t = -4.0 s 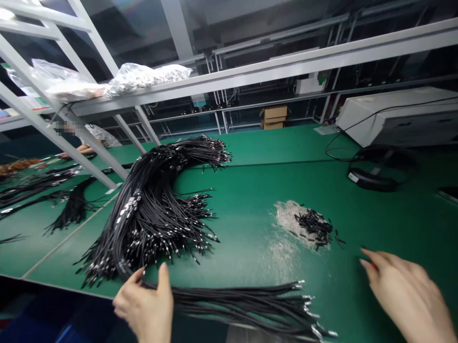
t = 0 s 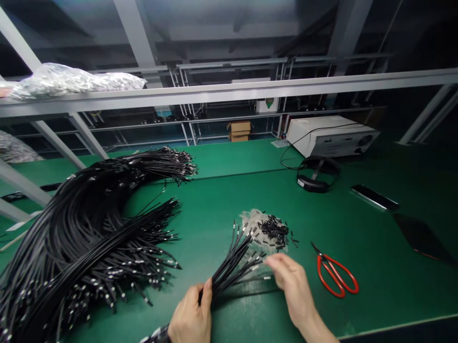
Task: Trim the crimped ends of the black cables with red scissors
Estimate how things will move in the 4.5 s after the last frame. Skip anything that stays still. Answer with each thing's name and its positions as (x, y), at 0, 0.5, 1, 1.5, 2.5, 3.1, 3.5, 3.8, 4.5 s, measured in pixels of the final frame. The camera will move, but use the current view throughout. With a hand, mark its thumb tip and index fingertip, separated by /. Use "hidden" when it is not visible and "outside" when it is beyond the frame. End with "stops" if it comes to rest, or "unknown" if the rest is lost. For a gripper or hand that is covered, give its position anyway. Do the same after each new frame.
right hand: (271, 256)/(270, 267) (277, 245)/(279, 254) (273, 233)/(272, 236) (258, 252)/(255, 252) (262, 233)/(264, 240) (261, 231)/(256, 229) (274, 224)/(273, 227) (263, 234)/(262, 242) (265, 241)/(263, 249)

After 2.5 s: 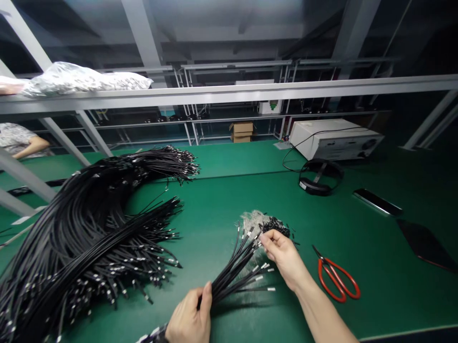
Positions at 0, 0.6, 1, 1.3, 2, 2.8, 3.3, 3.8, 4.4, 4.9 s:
bundle of black cables with white labels: (218, 285) (218, 285) (220, 287) (219, 286) (220, 288) (219, 297) (215, 298) (217, 291) (206, 276) (207, 279)
left hand: (207, 287)/(204, 293) (209, 287)/(205, 293) (214, 286)/(204, 293) (212, 286)/(205, 295) (212, 287)/(204, 296) (208, 291)/(206, 300) (204, 292)/(203, 307) (206, 274)/(202, 299) (201, 261)/(196, 288) (202, 265)/(198, 289)
right hand: (264, 234)/(265, 241) (262, 232)/(258, 230) (275, 225)/(274, 228) (265, 235)/(264, 243) (266, 242)/(264, 250) (271, 222)/(270, 230) (254, 234)/(252, 245) (267, 220)/(262, 225) (265, 226)/(262, 230) (255, 239)/(256, 239)

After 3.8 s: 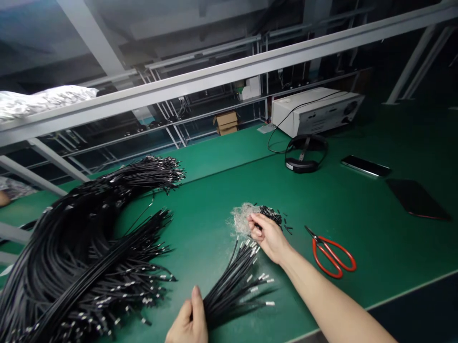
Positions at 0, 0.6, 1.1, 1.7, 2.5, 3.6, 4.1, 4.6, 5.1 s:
bundle of black cables with white labels: (213, 302) (197, 290) (198, 293) (197, 292) (192, 290) (179, 297) (182, 314) (170, 333) (151, 339)
left hand: (197, 289)/(198, 314) (190, 276)/(190, 305) (190, 281)/(192, 306) (202, 292)/(193, 298) (196, 291)/(190, 295) (187, 269)/(184, 272) (215, 282)/(215, 267) (208, 280)/(204, 275) (182, 270)/(168, 254)
right hand: (250, 217)/(247, 223) (248, 225)/(247, 228) (239, 242)/(241, 240) (252, 227)/(246, 226) (259, 218)/(257, 217) (216, 274)/(216, 281) (218, 271)/(221, 280) outside outside/(190, 311)

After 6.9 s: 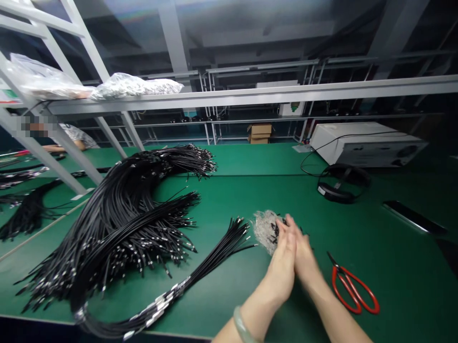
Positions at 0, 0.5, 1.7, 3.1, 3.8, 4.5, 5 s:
red-handled scissors: (351, 286) (344, 280) hidden (275, 284) (275, 283) (280, 295) (279, 295)
single black cable: hidden hidden (215, 280) (222, 289) stops
left hand: (291, 239)/(299, 239) (242, 256)/(249, 247) (251, 274)/(253, 273) (256, 278)/(260, 271) (258, 278)/(262, 269) (258, 273)/(261, 274) (259, 272)/(262, 274)

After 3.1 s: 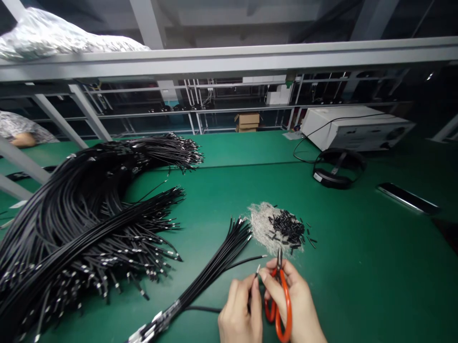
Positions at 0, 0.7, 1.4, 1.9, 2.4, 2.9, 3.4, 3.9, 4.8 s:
red-handled scissors: (281, 297) (280, 295) (284, 304) (285, 305) (274, 283) (286, 321) (290, 333) (293, 318) (287, 314)
left hand: (255, 288)/(259, 278) (258, 288)/(262, 276) (258, 281)/(261, 280) (258, 280)/(261, 281) (259, 279)/(264, 280) (259, 282)/(265, 283) (260, 283)/(264, 287) (263, 295)/(266, 297) (263, 294)/(265, 296)
right hand: (261, 273)/(267, 270) (267, 273)/(266, 272) (271, 304)/(278, 288) (276, 288)/(278, 285) (283, 282)/(277, 280) (281, 287)/(274, 279) (282, 293)/(274, 281) (269, 283)/(266, 286) (272, 279)/(272, 289)

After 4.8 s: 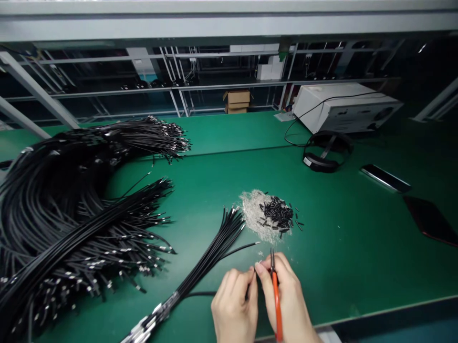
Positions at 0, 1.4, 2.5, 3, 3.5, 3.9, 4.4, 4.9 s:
red-handled scissors: (276, 294) (279, 298) (278, 297) (275, 295) (276, 296) (277, 300) (287, 291) (280, 291)
left hand: (254, 279)/(256, 280) (255, 272)/(257, 279) (257, 272)/(260, 279) (256, 271)/(259, 276) (257, 270)/(259, 276) (257, 273)/(259, 276) (254, 276)/(254, 277) (252, 279)/(254, 280)
right hand: (262, 265)/(262, 274) (271, 277)/(274, 274) (280, 275)/(274, 279) (274, 270)/(272, 275) (279, 272)/(274, 276) (280, 274)/(272, 275) (263, 263)/(259, 263) (258, 267)/(256, 269)

